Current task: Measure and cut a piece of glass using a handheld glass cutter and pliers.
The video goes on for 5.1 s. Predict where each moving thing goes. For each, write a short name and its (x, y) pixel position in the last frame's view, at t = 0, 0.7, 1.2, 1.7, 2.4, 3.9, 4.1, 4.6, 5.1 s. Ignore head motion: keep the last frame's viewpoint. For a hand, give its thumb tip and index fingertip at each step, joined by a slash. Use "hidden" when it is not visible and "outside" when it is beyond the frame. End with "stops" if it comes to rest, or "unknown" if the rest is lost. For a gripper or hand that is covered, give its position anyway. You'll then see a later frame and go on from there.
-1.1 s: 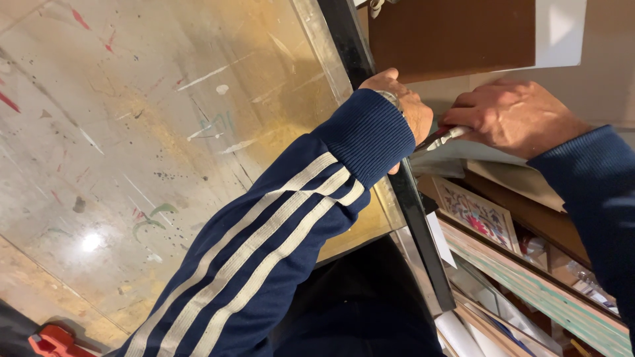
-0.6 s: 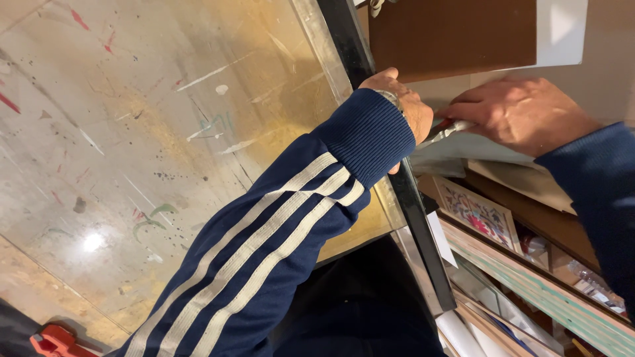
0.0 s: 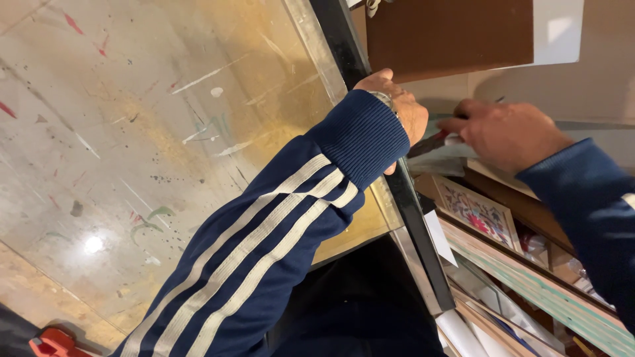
pliers with red and white handles: (446, 136) (444, 130) (446, 131) (444, 133) (446, 130) (451, 140) (449, 144) (450, 131) (432, 138)
left hand: (383, 169)/(386, 153) (384, 171)/(391, 146) (394, 166)/(403, 137) (379, 169)/(394, 139) (382, 168)/(392, 143) (385, 168)/(394, 143) (383, 169)/(390, 146) (387, 167)/(402, 134) (383, 165)/(389, 139)
right hand: (466, 137)/(444, 121) (452, 137)/(448, 115) (453, 141)/(444, 118) (451, 139)/(451, 119) (448, 142)/(453, 119) (458, 153)/(448, 128) (451, 156)/(438, 134) (473, 143)/(451, 110) (447, 147)/(430, 121)

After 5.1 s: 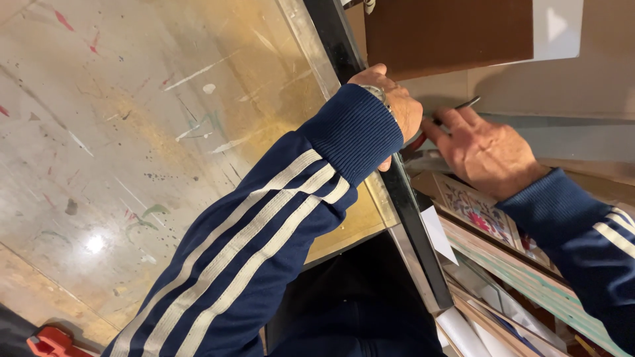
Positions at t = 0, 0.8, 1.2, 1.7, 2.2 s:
pliers with red and white handles: (427, 139) (447, 142) stops
left hand: (378, 167)/(385, 141) (373, 170)/(385, 145) (380, 170)/(396, 138) (384, 169)/(399, 137) (379, 168)/(398, 129)
right hand: (442, 148)/(425, 123) (462, 142)/(448, 126) (461, 145)/(449, 129) (458, 147)/(445, 133) (467, 143)/(453, 129)

